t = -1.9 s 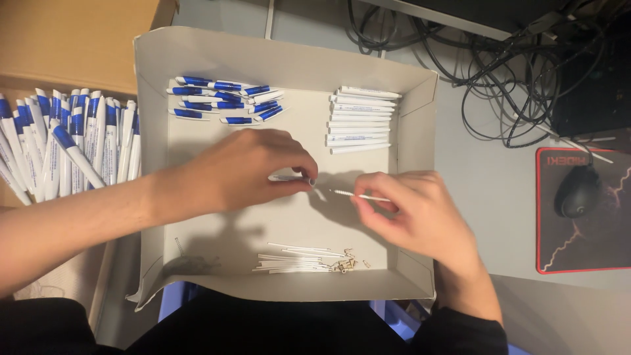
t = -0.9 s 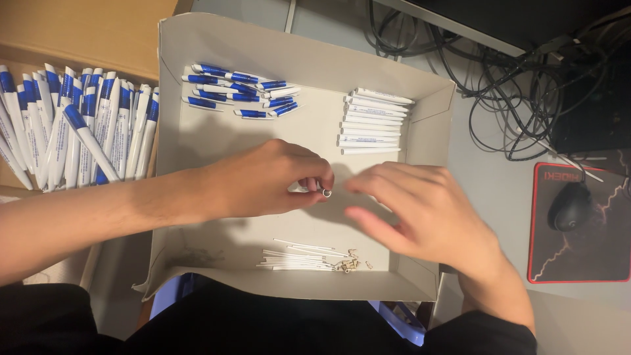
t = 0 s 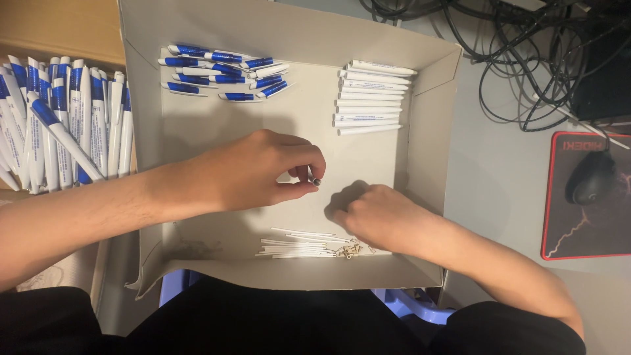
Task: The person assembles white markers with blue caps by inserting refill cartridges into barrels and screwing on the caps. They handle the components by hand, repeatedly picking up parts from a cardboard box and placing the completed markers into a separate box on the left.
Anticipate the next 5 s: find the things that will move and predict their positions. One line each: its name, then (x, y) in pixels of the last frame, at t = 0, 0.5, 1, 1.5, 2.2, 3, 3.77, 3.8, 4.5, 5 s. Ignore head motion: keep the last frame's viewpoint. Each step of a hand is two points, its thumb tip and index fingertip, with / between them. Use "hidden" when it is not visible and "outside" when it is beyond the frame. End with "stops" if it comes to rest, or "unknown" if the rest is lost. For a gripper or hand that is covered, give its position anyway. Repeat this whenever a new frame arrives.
white marker barrel: (312, 180) (311, 175) (308, 173) (307, 173) (303, 173) (303, 168) (309, 171) (308, 171) hidden hidden
blue marker cap: (238, 97) (238, 97) (238, 97) (238, 97) (238, 97) (237, 98) (276, 115) (282, 123) hidden hidden
left hand: (309, 186)/(312, 184) (306, 181)/(311, 176) (303, 177)/(310, 171) (302, 178)/(308, 172) (300, 179)/(306, 175) (232, 85)/(227, 84) (264, 106)/(260, 110) (272, 110)/(268, 118) (283, 163)/(309, 169) (277, 168)/(304, 173)
right hand: (354, 223)/(345, 219) (348, 207)/(338, 203) (346, 185)/(335, 187) (321, 178)/(316, 182) (314, 173)/(310, 180) (315, 178)/(311, 170) (320, 178)/(313, 168) (319, 179)/(312, 169) (318, 184)/(320, 185) (320, 185)/(322, 187)

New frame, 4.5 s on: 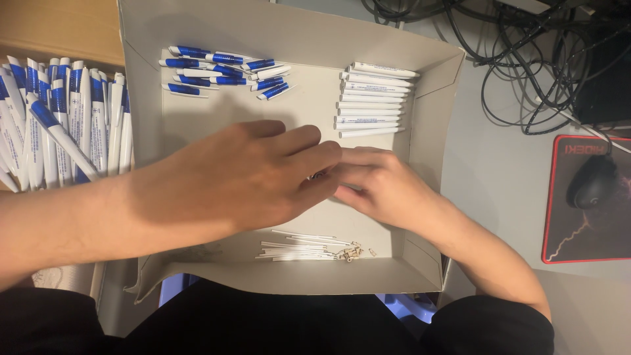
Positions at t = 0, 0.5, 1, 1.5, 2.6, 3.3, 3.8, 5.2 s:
white marker barrel: hidden hidden hidden hidden hidden hidden (328, 168) (332, 184)
left hand: (288, 165)/(314, 171) (282, 171)/(309, 176) (280, 171)/(309, 173) (286, 168)/(313, 169) (286, 173)/(316, 169) (307, 194)/(313, 195) (270, 167)/(286, 158) (295, 197)/(287, 198)
right hand: (322, 187)/(324, 187) (324, 187)/(326, 189) (323, 187)/(328, 187) (322, 188)/(329, 188) (322, 190)/(325, 188) (337, 179)/(307, 180) (340, 170)/(332, 165) (340, 189)/(340, 181)

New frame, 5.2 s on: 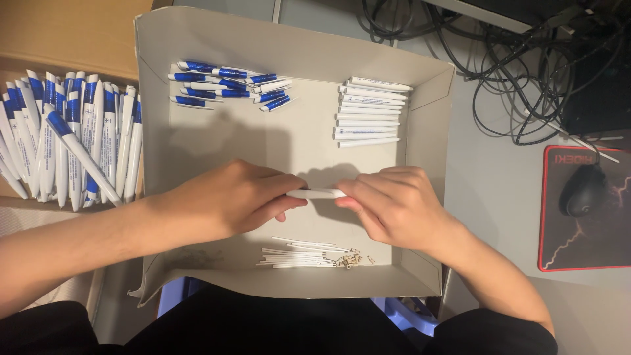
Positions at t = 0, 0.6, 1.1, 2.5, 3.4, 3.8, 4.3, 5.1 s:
left hand: (299, 206)/(290, 207) (283, 196)/(284, 188) (265, 198)/(288, 170) (272, 202)/(273, 192) stops
right hand: (341, 198)/(341, 190) (372, 202)/(369, 185) (369, 195)/(360, 187) (364, 204)/(367, 197) stops

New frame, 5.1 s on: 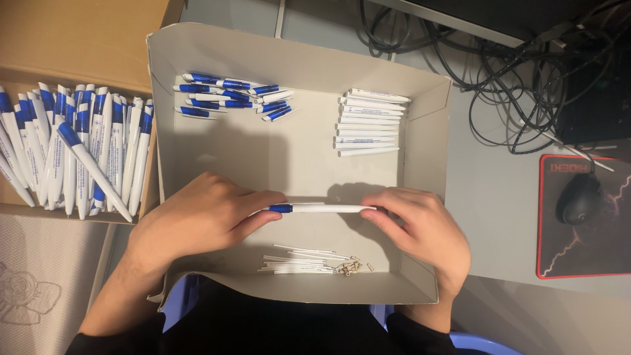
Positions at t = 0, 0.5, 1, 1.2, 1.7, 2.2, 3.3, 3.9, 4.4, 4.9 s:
white marker barrel: (334, 208) (334, 208) (333, 210) (333, 209) (333, 209) (333, 210) (192, 176) (101, 159) (73, 144) (45, 129)
blue marker cap: (279, 208) (279, 208) (279, 209) (279, 209) (278, 209) (278, 209) (126, 144) (86, 97) (65, 94) (45, 91)
white marker with blue cap: (94, 170) (94, 170) (94, 170) (94, 170) (94, 170) (94, 170) (94, 170) (94, 170) (96, 150) (100, 147)
left hand: (276, 214)/(276, 205) (277, 214)/(277, 205) (277, 215)/(276, 206) (277, 215)/(277, 205) (276, 215)/(277, 206) (276, 216)/(280, 206) (146, 157)/(148, 145) (100, 108)/(81, 114) (104, 116)/(74, 110) (47, 102)/(23, 92)

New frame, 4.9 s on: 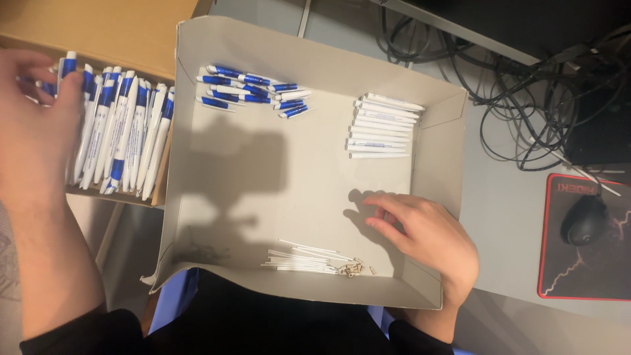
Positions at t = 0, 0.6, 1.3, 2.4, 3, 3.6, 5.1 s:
white marker barrel: (65, 104) (50, 141) hidden hidden hidden hidden hidden
blue marker cap: (69, 67) (64, 98) hidden hidden hidden hidden hidden
thin white refill: (308, 247) (308, 247) (308, 247) (301, 244) (300, 231) (305, 224) (354, 187)
left hand: (70, 78)/(49, 66) (260, 185)/(248, 190) (216, 232)/(215, 235) (217, 228)/(206, 238) (189, 216)/(183, 226) (191, 219)/(185, 229) (301, 204)/(306, 203)
right hand: (372, 220)/(367, 204) (364, 230)/(372, 228) (342, 256)/(345, 245) (345, 237)/(331, 235) (333, 235)/(329, 227) (332, 228)/(330, 227) (350, 191)/(349, 186)

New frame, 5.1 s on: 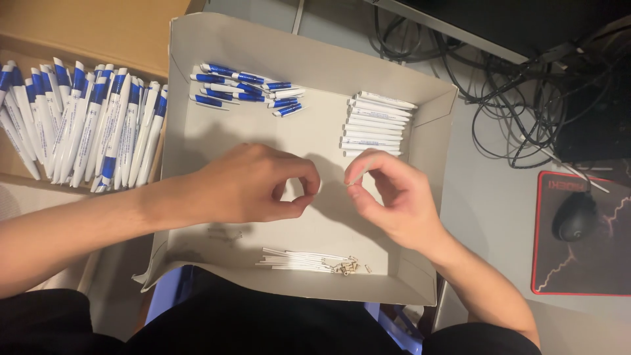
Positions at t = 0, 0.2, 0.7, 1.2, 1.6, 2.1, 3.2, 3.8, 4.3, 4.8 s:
thin white refill: (353, 183) (379, 177) (355, 188) (352, 193) (334, 189) (323, 191) (296, 179) (313, 173) (319, 178) hidden
small metal spring: (315, 195) (320, 197) (319, 197) (317, 192) (303, 173) hidden (313, 180) hidden hidden hidden
white marker barrel: (373, 154) (373, 154) (373, 154) (373, 154) (373, 154) (373, 154) (364, 166) (343, 179) (339, 183) (336, 184)
left hand: (301, 201)/(305, 200) (303, 201)/(308, 201) (304, 201)/(307, 201) (304, 197)/(306, 196) (300, 178)/(305, 180) (320, 188)/(320, 196) (305, 187)/(308, 186) (290, 173)/(298, 180) (310, 186)/(316, 181) (317, 190)/(343, 179)
right hand: (349, 188)/(348, 182) (341, 196)/(341, 189) (329, 199)/(326, 195) (332, 194)/(328, 197) (338, 192)/(318, 184) (331, 195)/(318, 196) (372, 172)/(368, 162) (339, 183)/(342, 176) (336, 186)/(337, 182) (334, 190)/(333, 185)

